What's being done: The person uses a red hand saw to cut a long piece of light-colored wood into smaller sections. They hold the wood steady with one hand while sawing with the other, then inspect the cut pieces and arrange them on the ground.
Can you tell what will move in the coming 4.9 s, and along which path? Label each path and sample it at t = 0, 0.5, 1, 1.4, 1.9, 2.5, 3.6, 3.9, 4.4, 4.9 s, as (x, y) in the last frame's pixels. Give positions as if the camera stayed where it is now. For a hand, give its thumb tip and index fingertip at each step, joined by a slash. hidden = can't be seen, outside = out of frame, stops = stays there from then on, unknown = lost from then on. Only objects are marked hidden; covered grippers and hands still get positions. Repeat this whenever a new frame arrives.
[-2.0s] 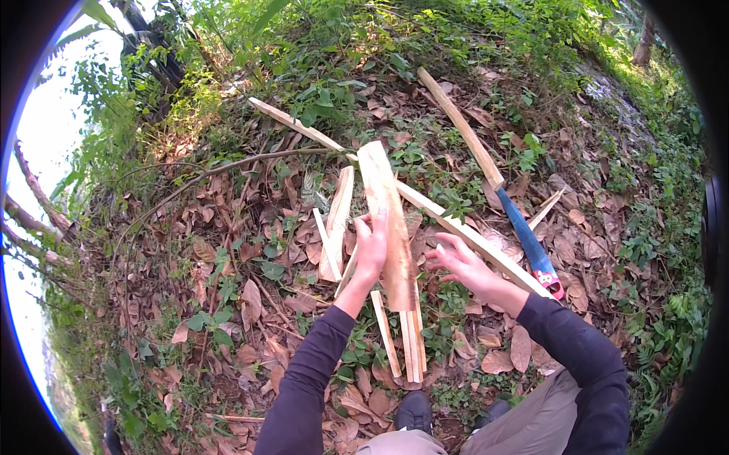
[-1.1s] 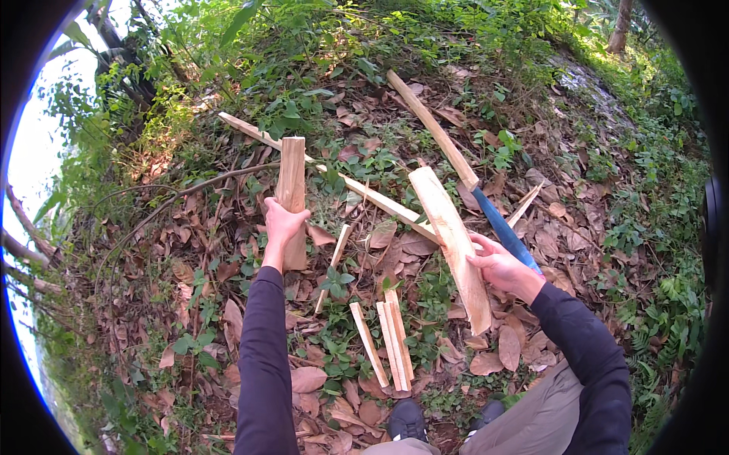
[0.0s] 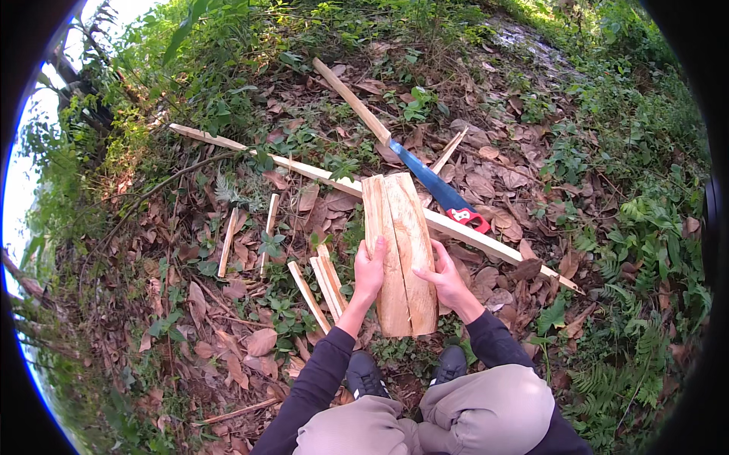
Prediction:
split wood slab with tan rounded back: (413, 253) (422, 275) (425, 283) (425, 279) (434, 295) (427, 300) (433, 284) (432, 288) (449, 287) (420, 271)
pale split wood slab: (385, 255) (394, 275) (398, 284) (396, 282) (399, 288) (394, 291) (402, 280) (398, 283) (390, 284) (390, 289)
left hand: (381, 236)/(383, 237) (394, 259)/(388, 263) (397, 268)/(392, 272) (400, 275)/(394, 266) (412, 307)/(407, 282) (411, 309)/(407, 280) (421, 269)/(416, 249) (411, 267)/(409, 247) (378, 251)/(377, 237) (366, 252)/(373, 241)
right hand: (415, 269)/(423, 238) (410, 293)/(422, 263) (419, 293)/(422, 276) (412, 304)/(424, 275) (414, 304)/(416, 288) (410, 306)/(414, 287) (415, 294)/(420, 272) (417, 294)/(422, 274) (431, 289)/(439, 267) (405, 288)/(410, 273)

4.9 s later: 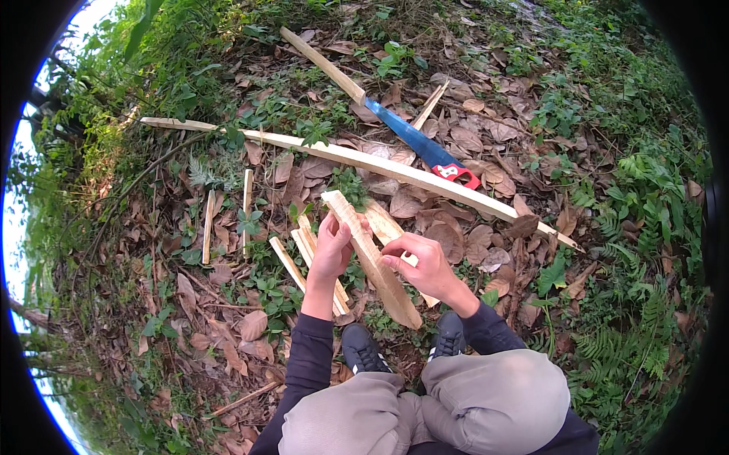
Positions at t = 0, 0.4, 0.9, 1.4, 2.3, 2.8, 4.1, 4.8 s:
pale split wood slab: (371, 259) (372, 258) (381, 249) (380, 233) (391, 238) (390, 240) (332, 240) (328, 251)
hand saw with red handle and blue blade: (425, 147) (425, 147) (425, 147) (425, 147) (425, 147) (425, 147) (416, 146) (460, 133)
left hand: (343, 221)/(351, 208) (353, 224)/(357, 210) (381, 233)/(365, 205) (370, 228)/(372, 230) (380, 225)/(375, 226) (378, 228)/(371, 228) (297, 239)/(300, 234) (296, 238)/(313, 228)
right hand: (390, 256)/(395, 240) (393, 260)/(397, 257) (398, 255)/(399, 251) (416, 193)/(419, 190) (396, 230)/(397, 222) (395, 234)/(396, 223) (446, 187)/(461, 183) (495, 185)/(498, 197)

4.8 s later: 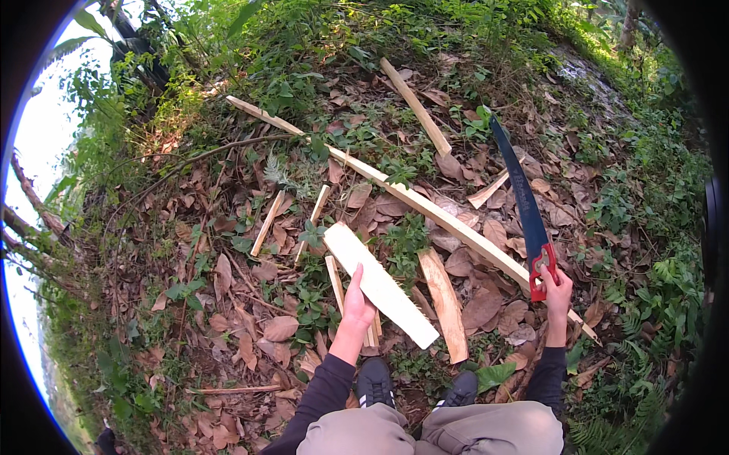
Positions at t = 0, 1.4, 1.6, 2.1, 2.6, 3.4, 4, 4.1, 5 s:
pale split wood slab: (379, 284) (440, 228) (438, 227) (432, 224) (431, 223) (439, 232) (443, 231) (446, 238) (441, 241)
hand saw with red handle and blue blade: (527, 212) (452, 263) (442, 264) (429, 260) (431, 259) (443, 255) (447, 259) (457, 241) (462, 226)
left hand: (355, 263)/(371, 259) (436, 251)/(438, 260) (432, 253)/(435, 257) (426, 242)/(430, 249) (424, 246)/(429, 253) (427, 251)/(430, 265) (432, 250)/(435, 266) (436, 256)/(439, 271) (430, 263)/(436, 276)
right hand: (543, 266)/(542, 278) (465, 333)/(470, 339) (461, 336)/(468, 340) (458, 335)/(468, 337) (457, 331)/(468, 335) (459, 324)/(469, 333) (463, 328)/(473, 337) (464, 309)/(474, 319) (466, 289)/(474, 301)

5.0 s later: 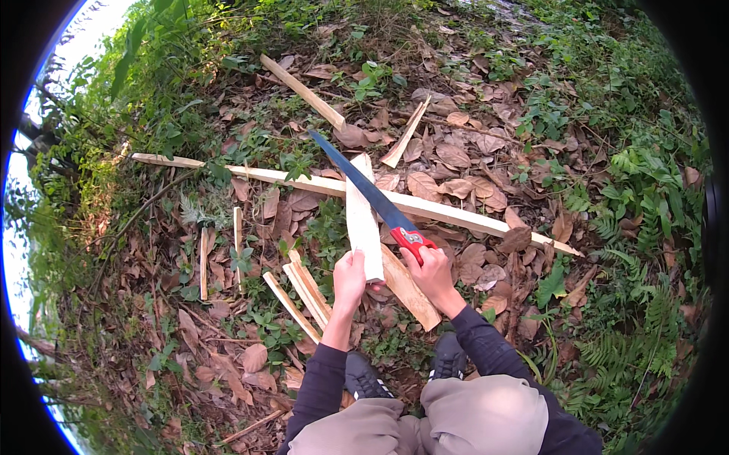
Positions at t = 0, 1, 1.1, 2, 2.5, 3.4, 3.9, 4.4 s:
pale split wood slab: (362, 218) (361, 223) (365, 224) (359, 233) (365, 238) (374, 228) (369, 230) (366, 238)
hand saw with red handle and blue blade: (375, 197) (386, 220) (387, 222) (384, 223) (390, 212) (384, 213) (388, 202) (389, 192)
left hand: (359, 245)/(372, 255) (362, 257)/(372, 266) (364, 254)/(374, 264) (365, 264)/(369, 274) (370, 269)/(375, 281) (371, 253)/(380, 266) (365, 257)/(377, 266) (365, 268)/(373, 277)
right hand: (407, 257)/(420, 265) (414, 273)/(426, 280) (417, 282)/(429, 288) (419, 284)/(432, 289) (418, 265)/(431, 274) (418, 284)/(432, 292) (416, 266)/(430, 275) (408, 244)/(421, 254)

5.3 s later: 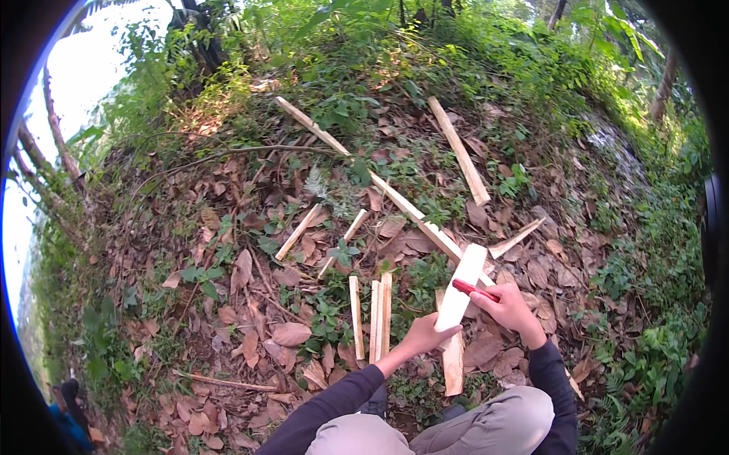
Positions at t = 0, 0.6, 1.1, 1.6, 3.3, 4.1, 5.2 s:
split wood slab with tan rounded back: (452, 347) (452, 347) (452, 347) (452, 347) (517, 260) (521, 249) (512, 255)
pale split wood slab: (460, 289) (439, 274) (496, 232) (460, 264) (484, 258) (490, 241) (476, 265)
hand saw with red handle and blue blade: (469, 289) (277, 226) stops
left hand: (457, 327)/(445, 321) (451, 306)/(446, 307) (477, 286)/(461, 271) (454, 241)/(443, 250) (497, 232)/(490, 224) (508, 241)/(498, 219) (507, 244)/(496, 231)
right hand: (469, 299)/(481, 309) (421, 240)/(437, 216) (493, 237)/(488, 237) (462, 276)/(464, 265) (518, 246)/(522, 232) (508, 263)/(518, 237) (523, 250)/(533, 224)

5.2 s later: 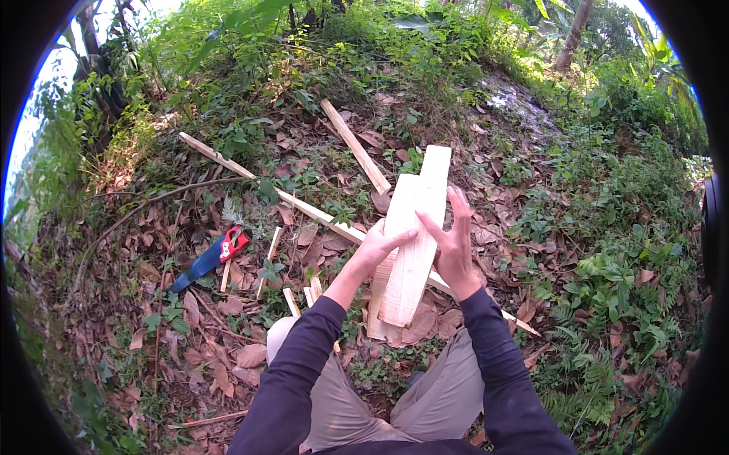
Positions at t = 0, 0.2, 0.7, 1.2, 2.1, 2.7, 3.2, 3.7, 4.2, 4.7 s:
pale split wood slab: (387, 253) (388, 244) (383, 235) (382, 233) (384, 236) (384, 235) (386, 238) (385, 235) (387, 236) (389, 241)
left hand: (409, 230)/(400, 219) (413, 228)/(392, 215) (392, 211)/(384, 203) (389, 208)/(382, 202) (395, 211)/(386, 204) (392, 207)/(384, 202) (394, 209)/(385, 205) (394, 210)/(386, 205) (396, 211)/(387, 206) (399, 216)/(387, 209)
right hand: (424, 231)/(426, 210) (426, 226)/(428, 217) (411, 234)/(413, 219) (413, 232)/(413, 219) (402, 245)/(408, 221) (409, 246)/(411, 230) (402, 248)/(403, 229) stops

